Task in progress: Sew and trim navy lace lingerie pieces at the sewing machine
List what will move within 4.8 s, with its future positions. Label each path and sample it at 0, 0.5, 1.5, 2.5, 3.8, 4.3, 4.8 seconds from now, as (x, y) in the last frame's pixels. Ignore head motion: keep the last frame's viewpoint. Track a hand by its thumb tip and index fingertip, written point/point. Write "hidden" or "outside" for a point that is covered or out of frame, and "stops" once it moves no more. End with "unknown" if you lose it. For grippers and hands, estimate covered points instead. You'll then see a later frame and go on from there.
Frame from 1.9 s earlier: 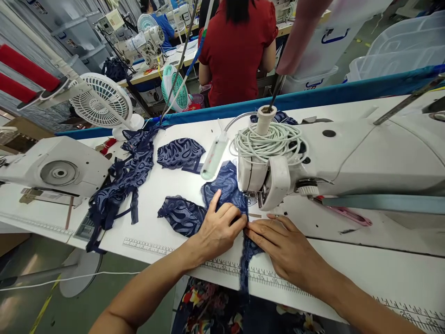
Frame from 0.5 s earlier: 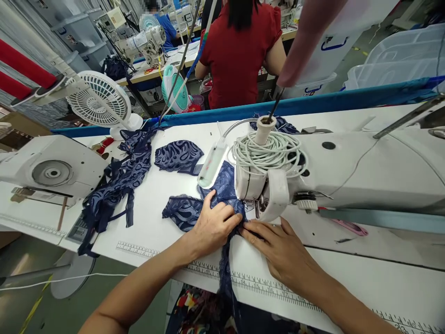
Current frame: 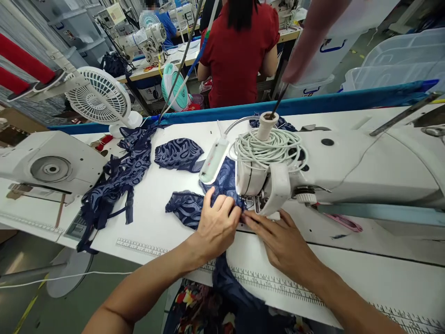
navy lace bra piece: (221, 195) (215, 196) (220, 194) (220, 191) (218, 191) (220, 187) (216, 186)
left hand: (228, 211)/(233, 212) (231, 220)/(240, 216) (231, 213)/(239, 213) (230, 214)/(240, 209) (238, 216)/(234, 218) (231, 194)/(226, 186) (234, 204)/(234, 205)
right hand: (270, 231)/(243, 219) (269, 234)/(243, 224) (265, 229)/(243, 223) (263, 223)/(245, 219) (259, 209)/(239, 206) (249, 208)/(241, 208) (254, 216)/(246, 211)

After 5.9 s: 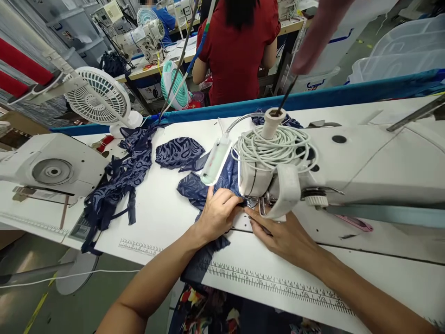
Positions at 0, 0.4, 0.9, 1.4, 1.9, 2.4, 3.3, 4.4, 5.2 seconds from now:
navy lace bra piece: (221, 186) (218, 184) (217, 184) (215, 186) (215, 184) (214, 184) (216, 181) (217, 186) (212, 186)
left hand: (235, 206)/(240, 207) (238, 202)/(240, 204) (240, 204)/(241, 204) (240, 205)/(242, 206) (240, 205)/(241, 207) (237, 206)/(239, 206) (241, 208)/(241, 209) (232, 215)/(242, 211) (229, 204)/(241, 198)

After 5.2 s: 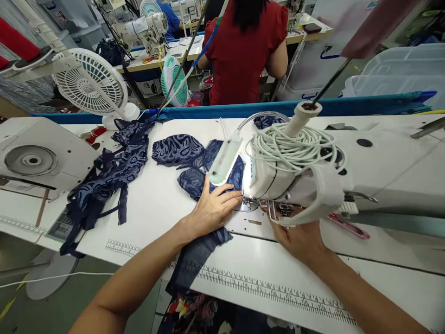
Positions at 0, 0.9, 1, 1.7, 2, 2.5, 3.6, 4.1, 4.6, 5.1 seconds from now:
navy lace bra piece: (212, 186) (200, 186) (201, 194) (205, 212) (208, 215) (195, 231) (223, 234) (225, 233) (227, 240) (228, 237)
pink thread snips: (350, 227) (350, 227) (350, 227) (350, 227) (350, 227) hidden (249, 256) (249, 254) (252, 259) (255, 259)
left hand: (230, 205)/(242, 200) (213, 210)/(217, 211) (208, 211)/(211, 212) (207, 237)/(209, 235) (215, 241)/(213, 243) (201, 236)/(196, 234) (234, 255)/(235, 253) (237, 259)/(240, 262) (240, 265)/(242, 267) (241, 262)/(238, 267)

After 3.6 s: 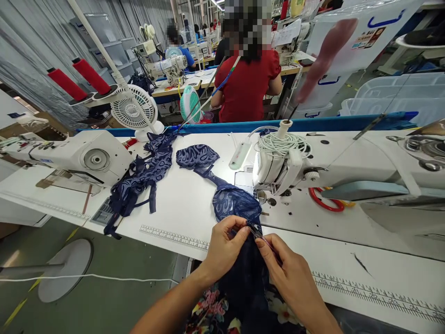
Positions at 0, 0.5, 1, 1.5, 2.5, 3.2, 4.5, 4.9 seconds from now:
navy lace bra piece: (240, 213) (241, 212) (243, 215) (243, 215) (245, 220) stops
pink thread snips: (260, 238) (261, 236) (263, 241) (266, 240) (288, 236) (269, 248) (265, 240) (287, 240)
left hand: (249, 227)/(250, 229) (251, 229)/(254, 234) (254, 230)/(255, 236) (254, 232)/(252, 237) (258, 235)/(253, 244) (257, 235)/(256, 241) (251, 239)/(254, 247) (249, 236)/(253, 240)
right hand: (258, 242)/(265, 255) (259, 242)/(268, 257) (261, 245)/(271, 259) (266, 243)/(272, 259) (269, 229)/(270, 238) (267, 251)/(275, 268) (261, 234)/(269, 246) (272, 234)/(277, 245)

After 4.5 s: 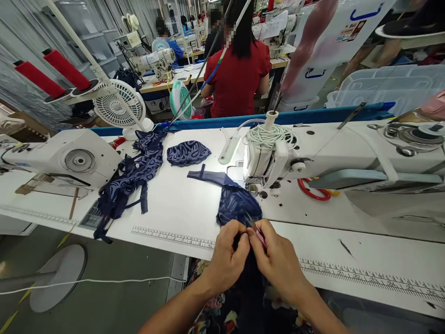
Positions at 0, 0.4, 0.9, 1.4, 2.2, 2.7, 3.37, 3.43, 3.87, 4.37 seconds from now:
navy lace bra piece: (241, 213) (238, 214) (241, 216) (241, 217) (242, 218) (241, 218) (239, 221) (238, 221) (233, 226) (225, 237)
pink thread snips: (257, 232) (275, 230) (263, 247) (260, 246) (261, 244) (262, 244) (263, 252) (271, 250) (252, 250) (297, 229)
left hand: (243, 232)/(245, 240) (240, 230)/(244, 234) (242, 229)/(246, 235) (242, 231)/(246, 236) (242, 233)/(246, 238) (244, 239)/(250, 243) (240, 241)/(246, 244) (238, 239)/(242, 244) (236, 244)/(236, 255) (216, 235)/(219, 242)
right hand: (252, 227)/(260, 238) (263, 226)/(267, 236) (258, 253)/(267, 269) (259, 249)/(268, 268) (260, 244)/(270, 266) (262, 238)/(268, 262) (269, 250)/(271, 273) (274, 250)/(271, 264) (247, 241)/(251, 247) (284, 235)/(295, 228)

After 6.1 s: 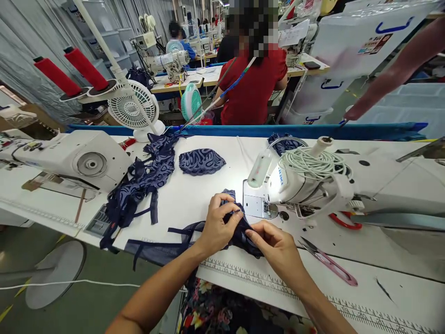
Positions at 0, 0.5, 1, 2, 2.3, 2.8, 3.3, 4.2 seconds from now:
navy lace bra piece: (238, 232) (242, 236) (247, 238) (252, 249) (257, 249) (242, 233) stops
left hand: (239, 211)/(241, 214) (248, 223)/(249, 226) (252, 220)/(249, 226) (263, 223)/(257, 233) (255, 223)/(253, 231) (252, 208)/(255, 215) (242, 218)/(243, 216) (242, 231)/(243, 221)
right hand: (248, 230)/(250, 237) (257, 238)/(256, 242) (261, 244)/(256, 235) (268, 241)/(258, 242) (258, 226)/(262, 237) (270, 243)/(259, 238) (258, 229)/(256, 235) (261, 239)/(257, 241)

